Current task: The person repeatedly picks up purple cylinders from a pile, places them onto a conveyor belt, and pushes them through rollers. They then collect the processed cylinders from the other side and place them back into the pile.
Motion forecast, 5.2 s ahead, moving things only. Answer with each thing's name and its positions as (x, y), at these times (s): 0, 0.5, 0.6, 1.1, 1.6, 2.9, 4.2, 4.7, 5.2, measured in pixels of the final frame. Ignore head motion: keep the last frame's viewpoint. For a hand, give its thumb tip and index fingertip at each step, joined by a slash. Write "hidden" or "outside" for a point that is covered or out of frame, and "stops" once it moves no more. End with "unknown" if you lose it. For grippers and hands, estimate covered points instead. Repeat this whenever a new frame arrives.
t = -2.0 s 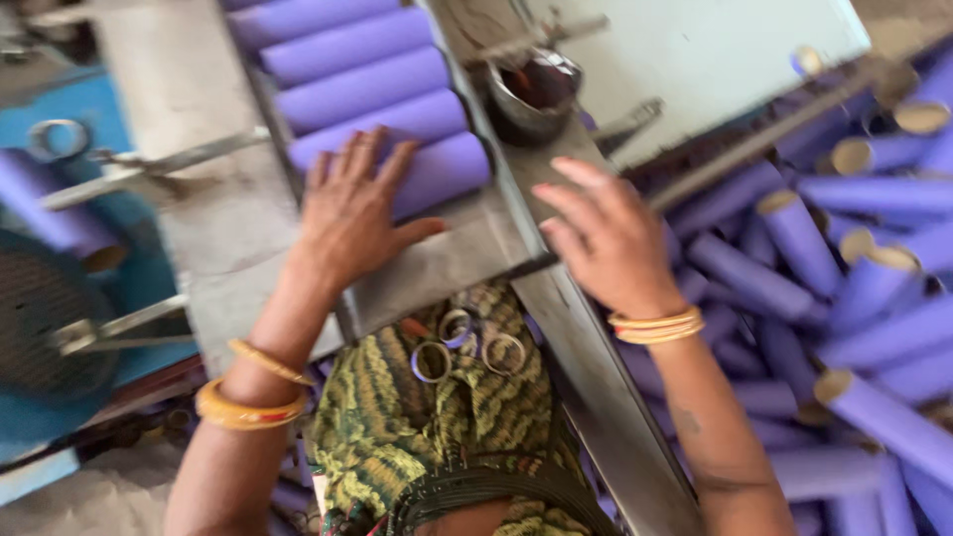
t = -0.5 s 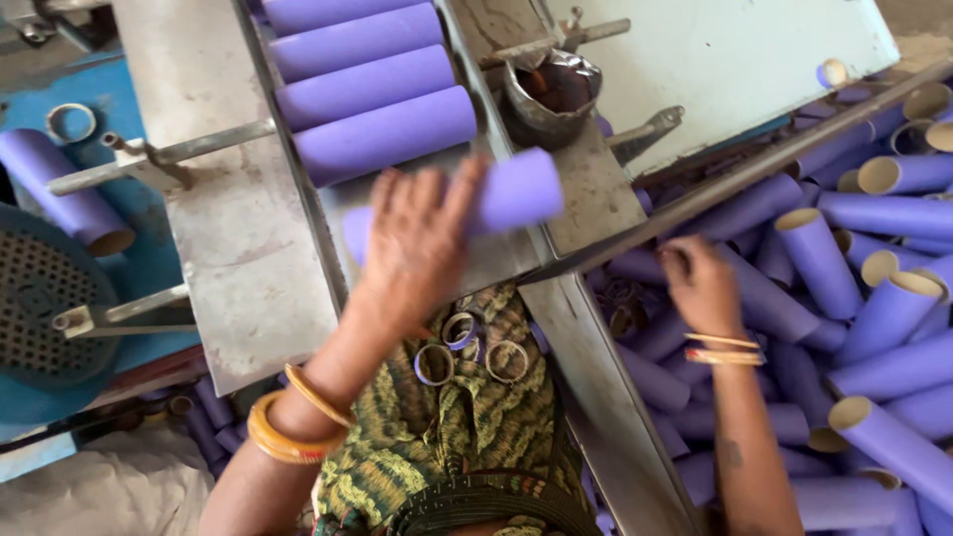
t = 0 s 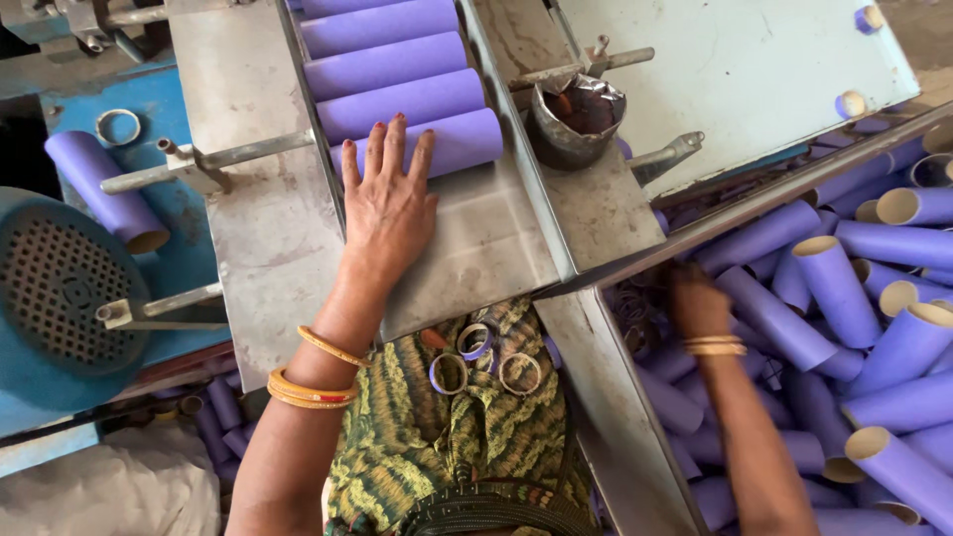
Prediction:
purple cardboard tube: (417, 149) (384, 149) stops
purple cardboard tube: hidden (774, 360) (690, 375) (398, 173) (275, 87) stops
purple cardboard tube: hidden hidden hidden hidden (821, 372) (381, 167) (257, 147) stops
purple cardboard tube: hidden hidden hidden hidden hidden hidden (828, 368) (406, 183) (380, 158)
left hand: (429, 199)/(423, 130) (617, 380)/(675, 292) (604, 354)/(664, 285) (400, 190)/(409, 120) (541, 296)/(545, 206) (434, 215)/(432, 149) (594, 391)/(625, 293) (418, 205)/(430, 137) (406, 181)/(405, 123)
right hand: (671, 282)/(674, 271) (840, 401)/(867, 386) (759, 398)/(789, 371) (630, 372)/(625, 352) (801, 358)/(862, 323) (647, 396)/(635, 379) (891, 438)/(938, 420) (674, 362)/(695, 324) (667, 348)/(664, 325)

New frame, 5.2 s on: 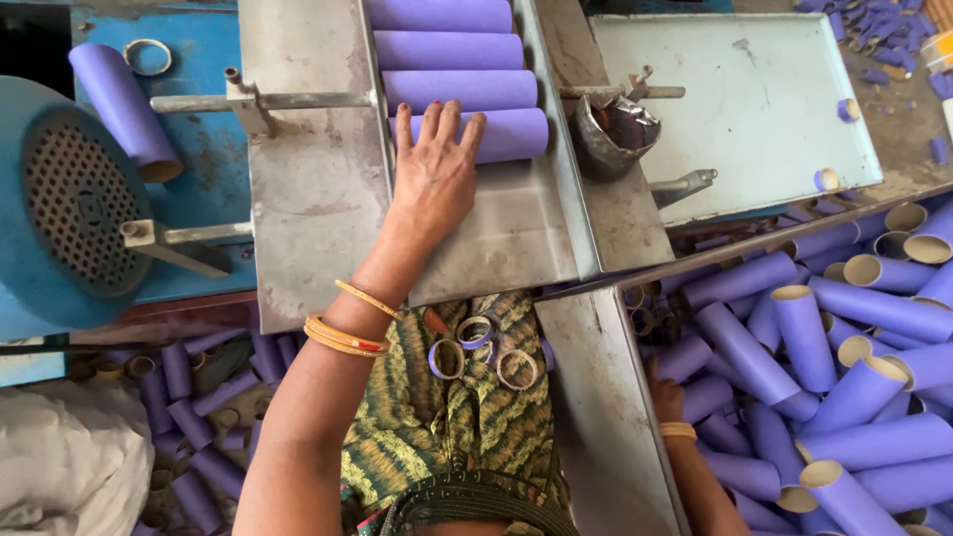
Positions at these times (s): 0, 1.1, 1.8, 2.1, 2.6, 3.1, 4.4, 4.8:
purple cardboard tube: (469, 134) (442, 32) (442, 32) (442, 32) (442, 32) (442, 32) (442, 32) hidden
purple cardboard tube: hidden (506, 169) (453, 98) (446, 13) stops
purple cardboard tube: hidden hidden hidden (835, 344) (635, 290) (467, 126) (449, 55) (449, 55)
purple cardboard tube: hidden hidden hidden hidden hidden hidden (473, 129) (458, 96)
left hand: (463, 166)/(476, 112) (471, 205)/(494, 139) (459, 162)/(463, 105) (494, 186)/(496, 124) (562, 293)/(617, 236) (442, 149)/(456, 93) (446, 159)/(469, 93) (453, 149)/(459, 86)
right hand: (651, 371)/(650, 349) (711, 366)/(733, 345) (633, 334)/(646, 304) (823, 354)/(891, 357) (683, 365)/(723, 322) (619, 394)/(618, 366) (672, 364)/(694, 335) (645, 379)/(654, 351)

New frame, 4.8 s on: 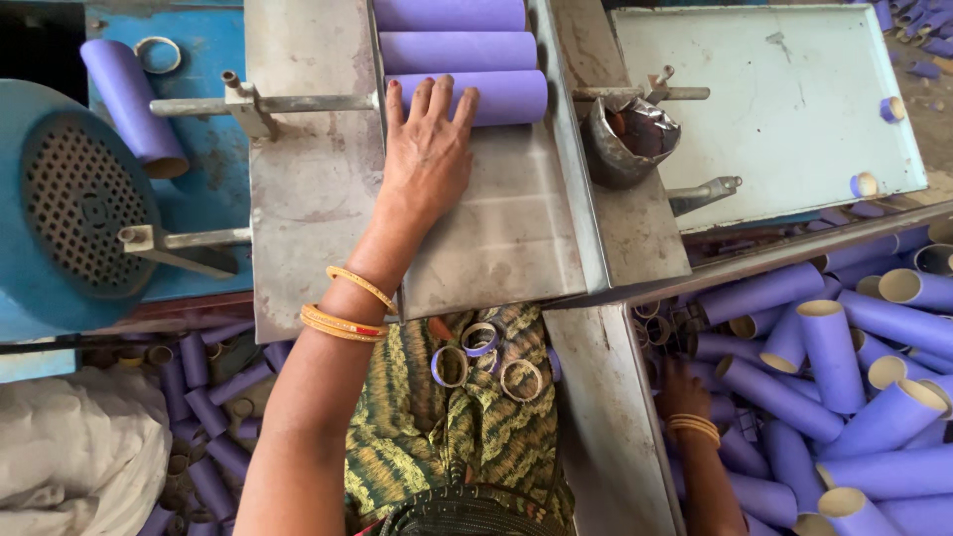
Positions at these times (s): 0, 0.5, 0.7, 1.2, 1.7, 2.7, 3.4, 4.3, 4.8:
purple cardboard tube: (466, 98) (454, 97) (464, 78) (464, 78) (464, 78) hidden hidden hidden hidden
purple cardboard tube: hidden (712, 372) (841, 363) (619, 232) (468, 99) (463, 35) stops
purple cardboard tube: hidden hidden hidden hidden hidden (766, 284) (510, 84) (490, 51) outside
purple cardboard tube: hidden hidden hidden hidden hidden hidden hidden (748, 285) (877, 291)
purple cardboard tube: hidden hidden hidden hidden hidden hidden hidden (759, 323) (855, 371)
left hand: (461, 151)/(468, 87) (469, 156)/(478, 101) (531, 214)/(545, 142) (585, 254)/(618, 207) (437, 146)/(441, 87) (628, 302)/(706, 253) (448, 144)/(458, 77) (457, 135)/(456, 77) (529, 149)/(519, 88)
right hand: (658, 386)/(668, 357) (699, 379)/(730, 367) (841, 391)/(901, 396) (765, 337)/(813, 304) (694, 357)/(697, 333) (772, 370)/(798, 359) (654, 324)/(656, 309) (814, 324)/(808, 313) (891, 345)/(897, 337)

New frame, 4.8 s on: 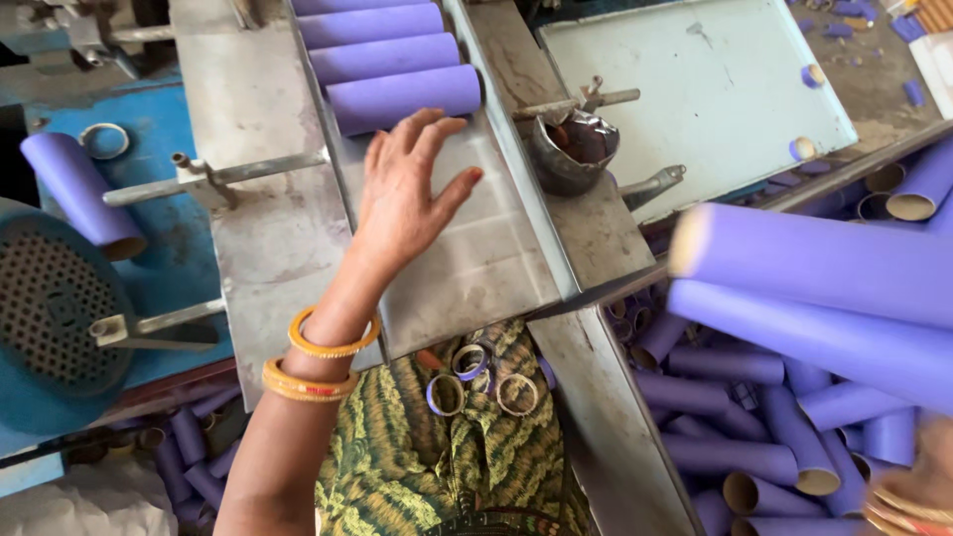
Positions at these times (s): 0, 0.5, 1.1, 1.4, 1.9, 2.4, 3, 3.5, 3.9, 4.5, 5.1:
purple cardboard tube: (819, 261) (537, 202) (424, 143) (412, 86) (412, 86) (412, 86) (412, 86) (412, 86) hidden hidden hidden
purple cardboard tube: (812, 339) (594, 379) (500, 363) (500, 363) (502, 361) (624, 291) (411, 109) (408, 102) (408, 102) hidden hidden
purple cardboard tube: hidden hidden hidden hidden hidden hidden (786, 344) (651, 264) (440, 144) (455, 110) (459, 121)
purple cardboard tube: hidden hidden hidden hidden hidden hidden hidden hidden (668, 337) (668, 337) (513, 229)
left hand: (476, 176)/(457, 121) (541, 271)/(522, 167) (398, 176)/(406, 111) (477, 317)/(492, 292) (506, 340)/(512, 313) (560, 329)/(579, 255) (462, 162)/(463, 92) (564, 294)/(583, 243) (393, 180)/(397, 128) (432, 179)/(432, 123) (514, 249)/(539, 192)
right hand: (845, 308)/(849, 299) (613, 216)/(597, 212) (537, 343)/(532, 320) (587, 313)/(581, 304) (691, 350)/(693, 338) (650, 421)/(662, 381) (740, 359)/(791, 342) (695, 344)/(720, 298) (736, 377)/(773, 363) (767, 373)/(776, 335) (691, 323)/(697, 298)

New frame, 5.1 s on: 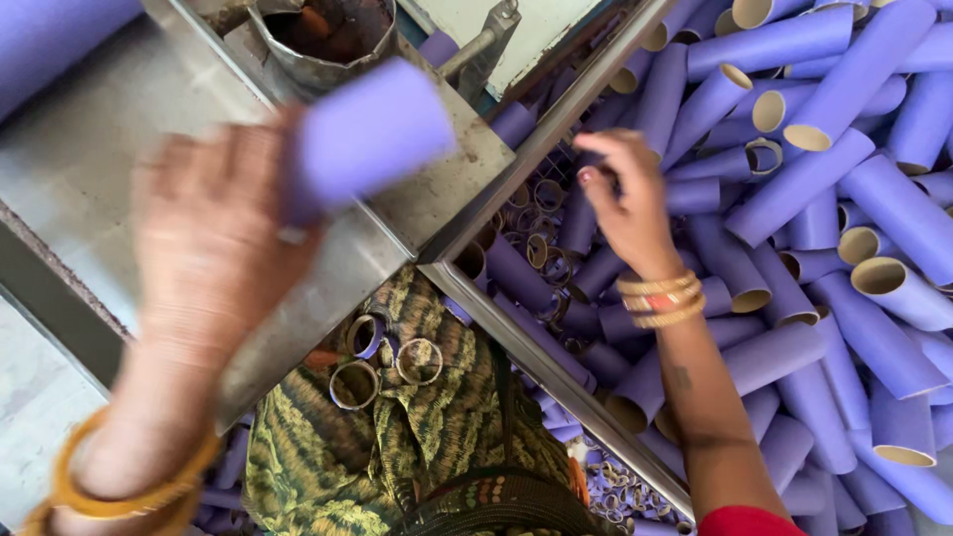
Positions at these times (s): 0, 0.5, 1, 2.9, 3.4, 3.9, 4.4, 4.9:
purple cardboard tube: (343, 146) (65, 50) (47, 27) hidden hidden hidden hidden hidden
purple cardboard tube: (581, 216) (597, 175) (689, 230) outside hidden hidden hidden hidden
purple cardboard tube: hidden hidden hidden (101, 80) outside stops
purple cardboard tube: hidden hidden hidden hidden (642, 179) (412, 185) (124, 96) (111, 64)
left hand: (308, 198)/(283, 110) (57, 151)/outside (482, 319)/(494, 182) (107, 169)/(44, 87) (277, 203)/(198, 84) (361, 244)/(345, 145) (132, 177)/(47, 85) (128, 141)/(26, 63)
right hand: (589, 187)/(586, 155) (597, 224)/(590, 201) (790, 238)/(796, 214) (493, 273)/(467, 241) (673, 224)/(694, 211) (608, 208)/(642, 137) (660, 161)/(717, 88) (709, 163)/(720, 142)

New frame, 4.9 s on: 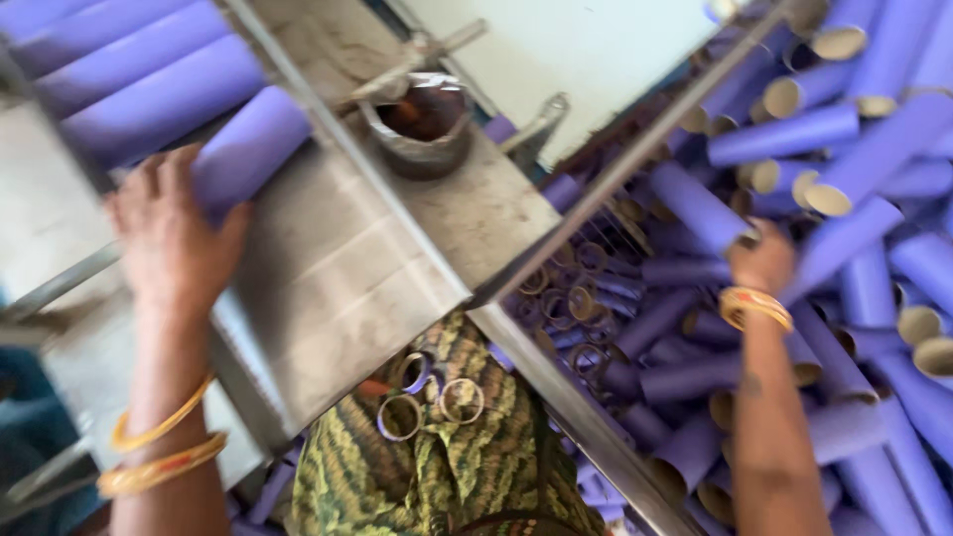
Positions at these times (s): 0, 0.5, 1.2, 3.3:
purple cardboard tube: (241, 155) (201, 153) (194, 148) (194, 148)
pair of purple cardboard tubes: (703, 211) (768, 164) (291, 229) (113, 135)
left hand: (243, 211)/(186, 156) (211, 187)/(158, 142) (314, 297)/(250, 188) (180, 249)/(109, 187)
right hand: (743, 237)/(753, 218) (788, 221)/(796, 209) (476, 239)/(460, 215) (577, 160)/(599, 156)

